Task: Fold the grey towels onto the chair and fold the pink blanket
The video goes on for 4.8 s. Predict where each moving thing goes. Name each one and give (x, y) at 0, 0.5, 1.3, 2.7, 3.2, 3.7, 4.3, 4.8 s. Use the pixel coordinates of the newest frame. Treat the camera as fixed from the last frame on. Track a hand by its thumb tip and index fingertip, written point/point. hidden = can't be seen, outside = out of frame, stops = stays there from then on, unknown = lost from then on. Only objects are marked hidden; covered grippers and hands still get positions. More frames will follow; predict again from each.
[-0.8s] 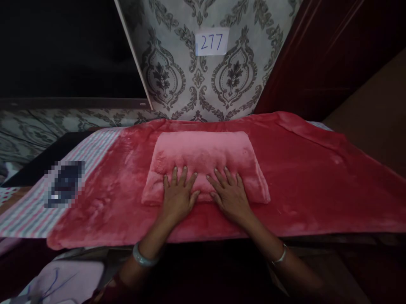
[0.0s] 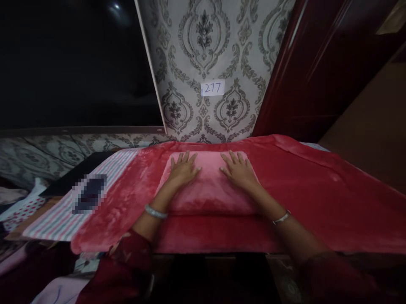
folded pink blanket: (208, 182) (211, 184) (207, 183) (216, 185) (215, 186) (213, 184) (209, 181) (205, 180)
left hand: (199, 169)/(195, 156) (200, 173)/(195, 163) (217, 196)/(213, 181) (199, 162)/(194, 154) (198, 165)/(192, 159) (202, 193)/(198, 174) (180, 189)/(178, 178) unknown
right hand: (221, 169)/(222, 156) (219, 176)/(221, 165) (208, 161)/(204, 154) unknown

